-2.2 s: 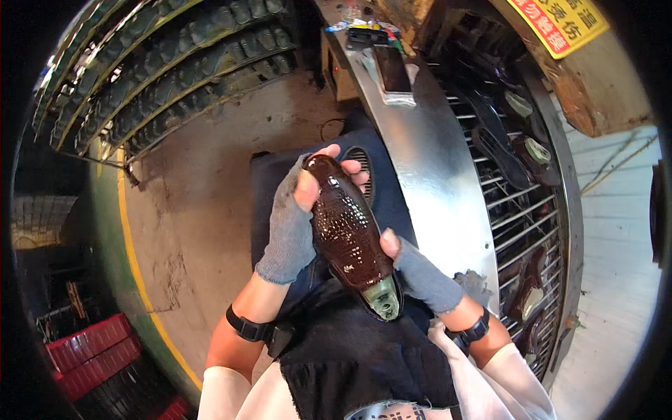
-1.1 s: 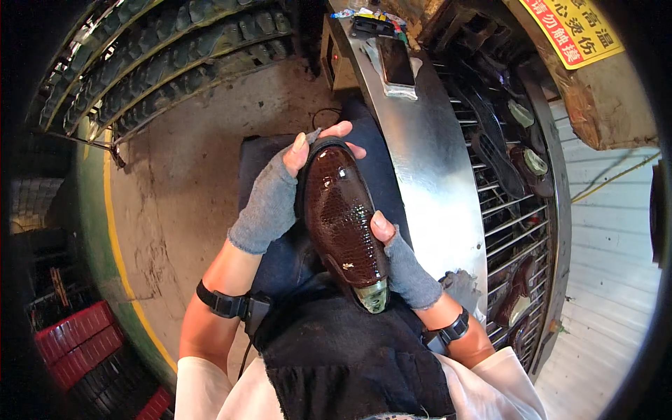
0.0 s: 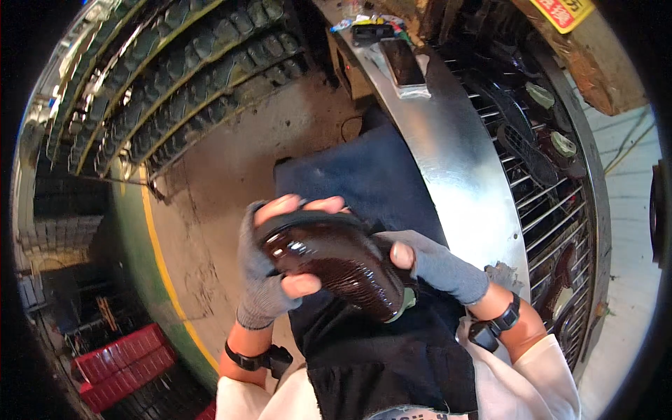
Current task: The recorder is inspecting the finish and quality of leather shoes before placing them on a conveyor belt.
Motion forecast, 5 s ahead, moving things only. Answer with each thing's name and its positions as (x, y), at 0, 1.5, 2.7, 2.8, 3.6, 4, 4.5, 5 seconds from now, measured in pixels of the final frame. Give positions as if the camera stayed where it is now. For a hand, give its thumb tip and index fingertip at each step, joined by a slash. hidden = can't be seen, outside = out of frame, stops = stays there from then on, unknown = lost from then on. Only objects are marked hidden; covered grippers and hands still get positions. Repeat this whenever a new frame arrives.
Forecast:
glossy brown leather shoe on a green last: (334, 268) (401, 274) (372, 274) (367, 301) (341, 244) (336, 232) (352, 243) (511, 200)
black rubber shoe sole: (331, 220) (367, 276) (356, 329) (356, 322) (355, 200) (319, 164) (338, 272) (489, 190)
left hand: (324, 293)/(299, 194) (357, 234)/(374, 241) (321, 222)/(331, 184) (328, 213)/(331, 171) (281, 213)/(355, 193) (311, 231)/(306, 190) (312, 177)/(330, 151) (346, 167)/(362, 163)
right hand: (393, 258)/(362, 257) (394, 323)/(403, 247) (369, 275)/(344, 250) (338, 351)/(334, 278) (370, 246)/(371, 184) (341, 250)/(349, 176) (391, 228)/(364, 224) (515, 203)/(512, 190)

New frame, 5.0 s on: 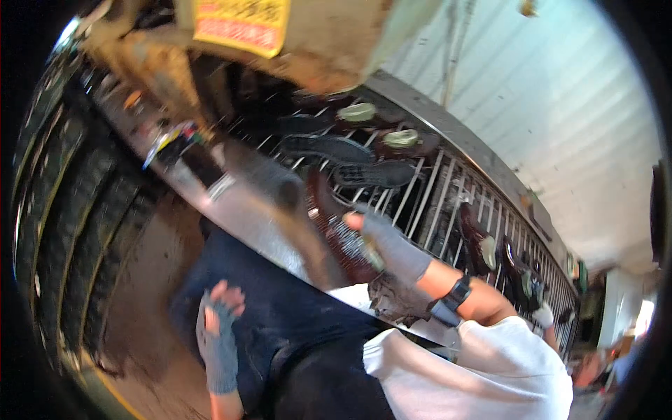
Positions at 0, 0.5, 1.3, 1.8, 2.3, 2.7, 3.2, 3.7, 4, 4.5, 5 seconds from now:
glossy brown leather shoe on a green last: (341, 229) (472, 231) stops
black rubber shoe sole: (320, 233) (482, 243) stops
glossy brown leather shoe on a green last: (404, 143) (404, 143) (404, 143) (433, 168) (279, 294) (252, 321) (276, 282) (242, 323) (244, 325) (261, 351) (223, 369)
black rubber shoe sole: (375, 174) (375, 174) (220, 298) (263, 307) (276, 348) (245, 329) (209, 304) (211, 312) (220, 314) (222, 305) (184, 326)
left hand: (202, 295)/(217, 279) (217, 314)/(222, 296) (226, 309)/(224, 300) (255, 309)/(244, 304) (230, 285)/(191, 252) (172, 308)/(191, 270) (156, 283)/(172, 251) (151, 310)/(175, 260) (151, 320)/(180, 264) (260, 373)/(197, 308) outside/(124, 355)
right hand: (355, 222)/(350, 209) (375, 204)/(380, 167) (427, 142)/(421, 157) (438, 151)/(431, 151) (301, 262)/(289, 275) (258, 318)/(256, 333) (286, 260)/(264, 281) (255, 297)/(243, 316) (259, 296)/(249, 321) (271, 326)/(266, 341) (289, 315)/(268, 328)

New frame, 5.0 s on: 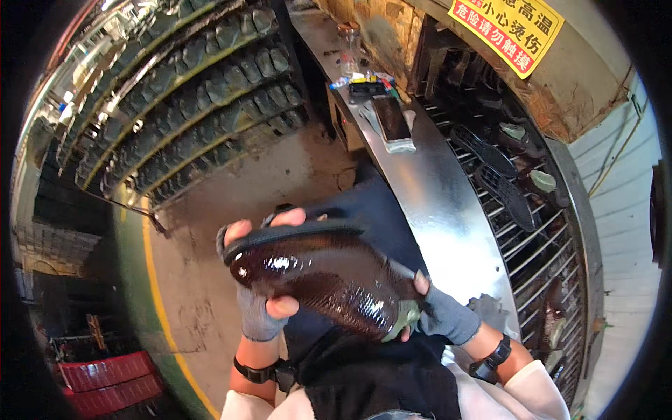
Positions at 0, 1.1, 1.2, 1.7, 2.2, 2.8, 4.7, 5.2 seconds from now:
glossy brown leather shoe on a green last: (323, 283) (364, 255) (366, 250) (353, 250) (351, 250) (396, 290) (340, 241) (334, 286)
black rubber shoe sole: (299, 229) hidden hidden hidden hidden (360, 285) (377, 234) (346, 233)
left hand: (285, 317)/(240, 210) (316, 230)/(348, 224) (315, 222)/(345, 219) (302, 214)/(328, 213) (306, 222)/(344, 219) (344, 293)/(360, 256) (305, 223)/(324, 214) (276, 261)/(326, 239)
right hand: (417, 275)/(378, 276) (377, 289)/(380, 248) (386, 280)/(385, 241) (359, 274)/(365, 245) (373, 283)/(365, 233) (377, 330)/(387, 272) (330, 395)/(330, 347) (347, 303)/(364, 237)

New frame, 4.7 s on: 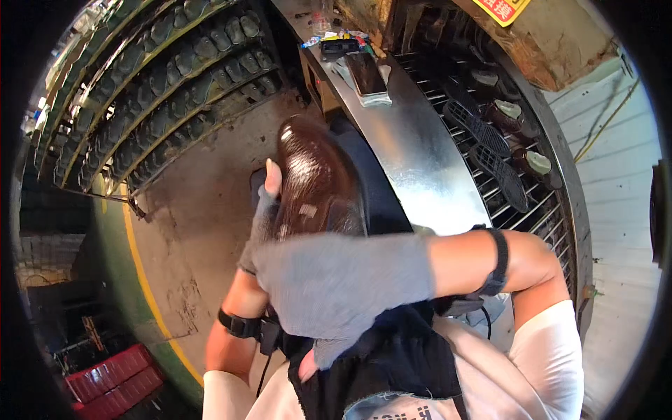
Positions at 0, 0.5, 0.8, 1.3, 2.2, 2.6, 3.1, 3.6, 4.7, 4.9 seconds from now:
glossy brown leather shoe on a green last: (315, 189) (314, 232) (324, 235) (323, 224) (317, 164) (315, 173) (284, 166) (574, 220) (581, 254) (581, 254)
black rubber shoe sole: (355, 184) (324, 179) (310, 164) (303, 248) (299, 162) (339, 172) (322, 152) (537, 222) (546, 265) (546, 265)
left hand: (276, 170)/(297, 163) (249, 213)/(301, 189) (296, 228)/(318, 187) (270, 125)/(303, 120) (301, 204)/(318, 197) (284, 187)/(294, 166) (268, 192)/(294, 159) (296, 192)/(310, 187) (277, 187)/(285, 177) (295, 187)/(303, 180)
right hand: (318, 357)/(314, 304) (325, 250)/(339, 180) (329, 242)/(324, 150) (343, 189)/(310, 190) (338, 185)/(334, 191) (330, 215)/(338, 160) (323, 194)/(331, 150) (542, 235)/(548, 222) (595, 170)/(607, 170) (506, 191)/(520, 164)

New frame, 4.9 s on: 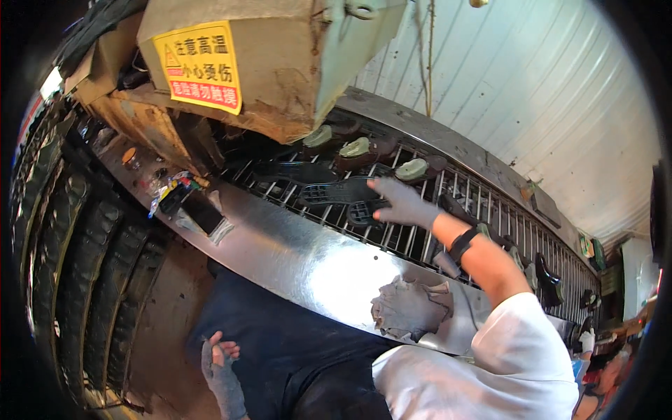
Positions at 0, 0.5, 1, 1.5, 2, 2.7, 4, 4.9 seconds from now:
glossy brown leather shoe on a green last: (418, 170) (418, 170) (418, 174) (414, 208) (241, 358) (272, 306) (246, 373) (230, 380)
black rubber shoe sole: (373, 212) (294, 309) (257, 337) (256, 336) (255, 339) (255, 344) (220, 339) (215, 347)
left hand: (212, 348)/(216, 335) (254, 312)/(259, 300) (255, 345)/(247, 335) (210, 347)/(208, 333) (196, 339)/(187, 303) (215, 312)/(218, 297) (249, 382)/(192, 328) outside/(165, 381)
right hand: (380, 212)/(374, 180) (329, 299)/(298, 283) (419, 155)/(417, 167) (425, 208)/(413, 207) (270, 354)/(252, 331) (280, 289)/(269, 307) (255, 348)/(258, 370) (281, 304)/(277, 313)

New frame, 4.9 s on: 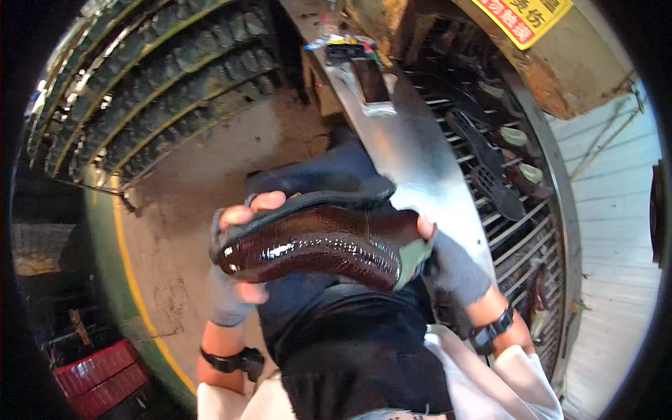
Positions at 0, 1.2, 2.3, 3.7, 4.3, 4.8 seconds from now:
glossy brown leather shoe on a green last: (323, 250) (369, 293) (332, 328) (284, 263) (339, 245) (536, 281)
black rubber shoe sole: (310, 202) (342, 298) hidden (299, 275) (329, 288) (522, 285)
left hand: (253, 322)/(244, 198) (327, 252)/(345, 265) (274, 164)/(269, 147) (267, 137)/(309, 143) (329, 195)/(307, 156) (337, 235)/(344, 234)
right hand: (425, 214)/(398, 218) (375, 339)/(372, 265) (340, 352)/(309, 274) (340, 202)/(310, 215) (357, 230)/(347, 216) (540, 276)/(543, 275)

